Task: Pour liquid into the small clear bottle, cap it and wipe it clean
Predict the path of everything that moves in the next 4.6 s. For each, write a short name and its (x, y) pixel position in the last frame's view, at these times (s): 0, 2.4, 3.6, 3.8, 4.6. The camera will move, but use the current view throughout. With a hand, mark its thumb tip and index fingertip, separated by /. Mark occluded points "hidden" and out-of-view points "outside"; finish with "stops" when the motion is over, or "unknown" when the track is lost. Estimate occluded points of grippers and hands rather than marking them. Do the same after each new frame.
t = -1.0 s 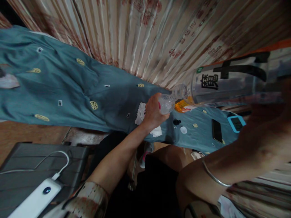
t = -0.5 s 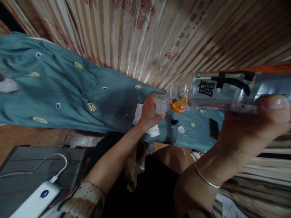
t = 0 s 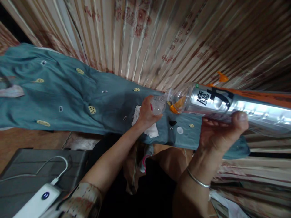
large clear bottle with orange label: (227, 107) (94, 101) (122, 86) stops
small clear bottle with pink label: (157, 106) (149, 109) (149, 109) (149, 109) (152, 107)
black bottle cap: (173, 123) (173, 123) (173, 123) (171, 122) (172, 94)
left hand: (161, 115)/(154, 98) (117, 112)/(108, 108) (126, 104)/(115, 88) (126, 104)/(114, 86) (157, 118)/(146, 96)
right hand: (241, 111)/(224, 119) (141, 155)/(122, 157) (173, 126)/(179, 121) (169, 122)/(172, 115) (169, 99)/(167, 92)

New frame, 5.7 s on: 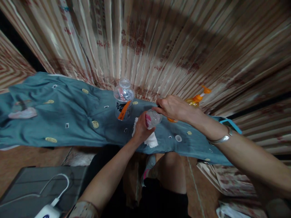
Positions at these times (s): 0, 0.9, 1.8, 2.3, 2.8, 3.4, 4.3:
right hand: (154, 111)/(157, 108) (154, 110)/(157, 106) (154, 111)/(157, 106) (155, 112)/(156, 105) (156, 113)/(158, 110) (154, 110)/(158, 105) (153, 131)/(156, 135)

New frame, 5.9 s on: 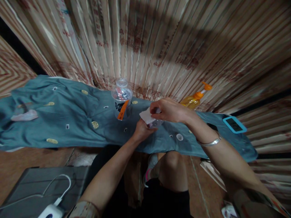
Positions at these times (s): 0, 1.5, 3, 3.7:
white tissue: (147, 116) (160, 113) (164, 123) (170, 111)
left hand: (156, 128)/(153, 117) (152, 122)/(152, 114) (158, 129)/(153, 114) (154, 126)/(152, 112)
right hand: (152, 117)/(152, 117) (151, 125)/(145, 115) (168, 112)/(161, 107) (157, 119)/(153, 109)

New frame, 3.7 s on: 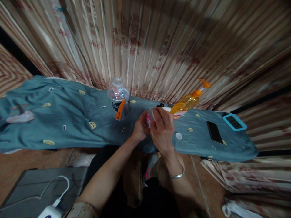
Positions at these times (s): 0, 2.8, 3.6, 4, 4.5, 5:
small clear bottle with pink label: (150, 120) (154, 119) (155, 119) (155, 118) (159, 118) (167, 121)
black bottle cap: (161, 106) (161, 110) (163, 108) (161, 107) (172, 105) (183, 110)
white tissue: (166, 110) (169, 119) (160, 130) (160, 130) (154, 132) (155, 132)
left hand: (153, 125)/(150, 112) (152, 126)/(152, 116) (155, 129)/(150, 117) (155, 129)/(150, 116) (153, 132)/(147, 114) (148, 131)/(150, 133)
right hand: (155, 119)/(150, 109) (146, 130)/(166, 116) (147, 138)/(154, 128) (154, 128)/(164, 116) (154, 119)/(160, 119) (164, 122)/(166, 121)

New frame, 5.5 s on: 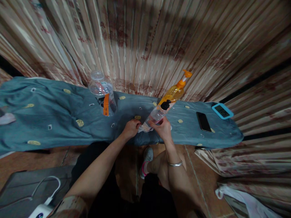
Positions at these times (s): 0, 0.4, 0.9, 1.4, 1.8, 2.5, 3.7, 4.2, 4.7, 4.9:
large clear bottle with orange label: (103, 96) (103, 96) (103, 96) (103, 96) (103, 96) (103, 96) (107, 96) (117, 102) (120, 103) (119, 104)
small clear bottle with pink label: (155, 117) (164, 116) (170, 111) (170, 110) (170, 109) (168, 106) stops
black bottle cap: (165, 105) (177, 105) (181, 100) stops
white bottle cap: (168, 127) (168, 127) (168, 127) (168, 127) (168, 127) (169, 123) (149, 121) (137, 93) (138, 95) (138, 97)
white tissue: (145, 128) (147, 126) (146, 126) (146, 126) (146, 125) (145, 125) (138, 126) stops
left hand: (138, 125)/(141, 126) (139, 124)/(142, 124) (138, 124)/(142, 124) (140, 129)/(142, 125) (138, 125)/(141, 124) (138, 127)/(143, 122) (115, 103)/(98, 90) (122, 109)/(113, 94) (122, 110)/(119, 95) (122, 111)/(119, 96)
right hand: (149, 121)/(156, 120) (158, 118)/(165, 120) (164, 110)/(173, 113) (165, 110)/(174, 112) (164, 112)/(182, 111) (166, 124)/(171, 121) (146, 122)/(150, 118) (134, 98)/(138, 85) (136, 101)/(138, 94) (136, 103)/(138, 96)

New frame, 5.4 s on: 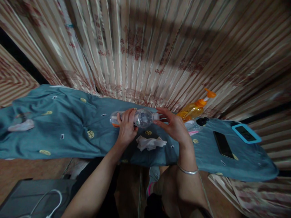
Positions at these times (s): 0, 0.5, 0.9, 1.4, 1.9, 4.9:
large clear bottle with orange label: (133, 119) (133, 120) (132, 119) (131, 117) (140, 123) (150, 131)
white bottle cap: (156, 117) (155, 118) (154, 117) (153, 114) (163, 118) (154, 107)
white tissue: (151, 143) (151, 143) (151, 143) (151, 143) (162, 130) (159, 136)
left hand: (135, 126)/(135, 110) (134, 127)/(136, 111) (133, 127)/(135, 111) (133, 125)/(134, 109) (144, 129)/(142, 113) (153, 137)/(145, 127)
right hand: (152, 120)/(154, 110) (153, 118)/(154, 114) (151, 117)/(152, 117) (150, 123)/(149, 122) (161, 126)/(159, 120) (161, 116)/(153, 117)

